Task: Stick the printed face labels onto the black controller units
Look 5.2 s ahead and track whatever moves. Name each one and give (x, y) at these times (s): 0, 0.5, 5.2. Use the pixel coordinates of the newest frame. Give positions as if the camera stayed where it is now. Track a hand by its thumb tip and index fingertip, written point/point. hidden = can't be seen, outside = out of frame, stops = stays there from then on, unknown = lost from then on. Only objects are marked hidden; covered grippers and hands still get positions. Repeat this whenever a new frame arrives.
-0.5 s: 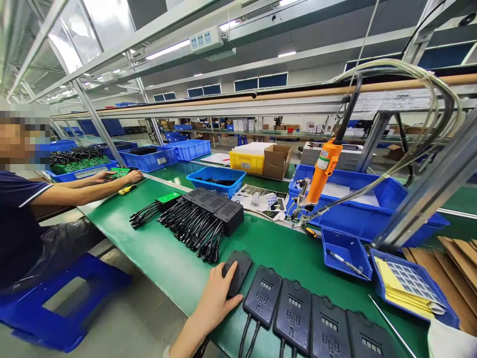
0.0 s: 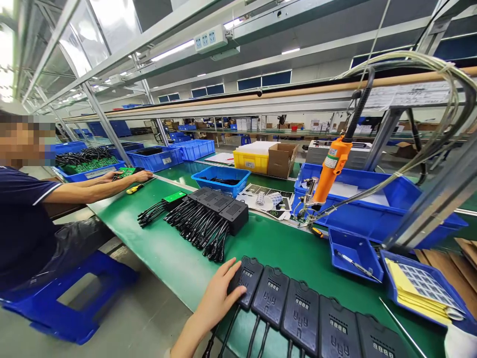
black controller unit: (380, 341) (381, 356) hidden
left hand: (245, 285)/(242, 262) (261, 336)/(276, 275) (338, 330)/(309, 313)

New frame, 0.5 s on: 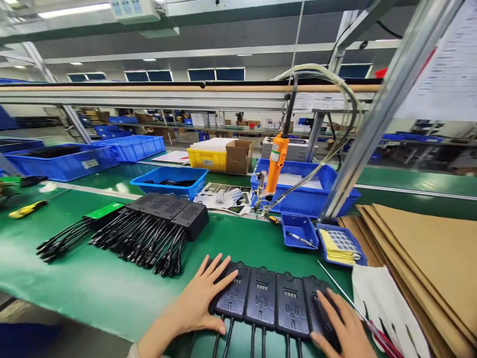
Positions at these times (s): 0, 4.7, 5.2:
white backing paper piece: hidden (272, 299) (176, 152)
left hand: (227, 337)/(239, 271) (286, 304)/(264, 299) (204, 151)/(204, 155)

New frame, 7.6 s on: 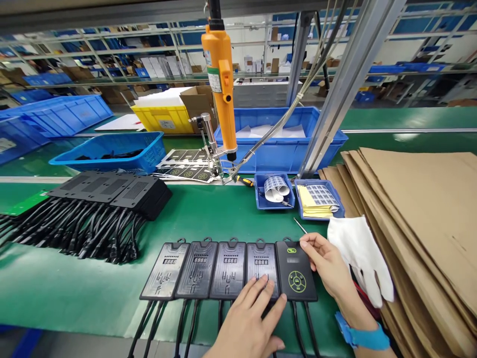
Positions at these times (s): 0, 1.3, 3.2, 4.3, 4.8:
black and green face label: (296, 271) (294, 268) (284, 281) stops
sheet of face labels: (188, 165) (188, 165) (187, 165) outside outside
left hand: (285, 349)/(286, 297) (280, 339)/(285, 297) (199, 176)/(194, 175) outside/(237, 317) (223, 339)/(232, 316)

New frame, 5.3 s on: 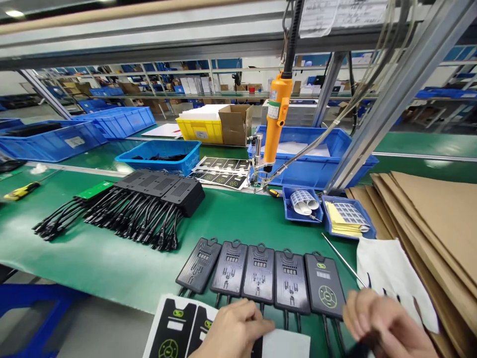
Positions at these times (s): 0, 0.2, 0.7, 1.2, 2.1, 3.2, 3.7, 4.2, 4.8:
sheet of face labels: (224, 333) (233, 338) (236, 347) (235, 349) (234, 343) (234, 342) (259, 339) outside (238, 344)
black and green face label: hidden (299, 281) (293, 281) (293, 281) (292, 284) (290, 279) (286, 284) stops
black and green face label: hidden hidden hidden hidden hidden hidden hidden (274, 340) (264, 276)
left hand: (258, 324)/(277, 324) (252, 320)/(270, 299) (251, 323)/(270, 299) (251, 329)/(277, 305) (253, 326)/(276, 307) (255, 323)/(269, 296) (248, 352)/(245, 306) (236, 336)/(259, 320) (224, 323)/(240, 288)

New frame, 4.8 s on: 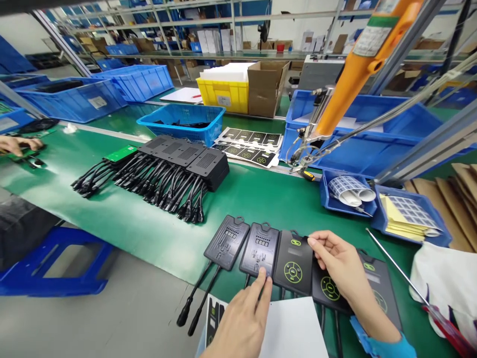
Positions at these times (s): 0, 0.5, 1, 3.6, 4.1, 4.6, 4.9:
sheet of face labels: (272, 328) (270, 328) (271, 326) (280, 344) (275, 301) (285, 295) (299, 307)
left hand: (254, 302)/(274, 273) (256, 305)/(275, 281) (258, 307)/(275, 282) (256, 319)/(271, 319) (215, 298)/(235, 264) (235, 307)/(249, 279) (257, 323)/(267, 319)

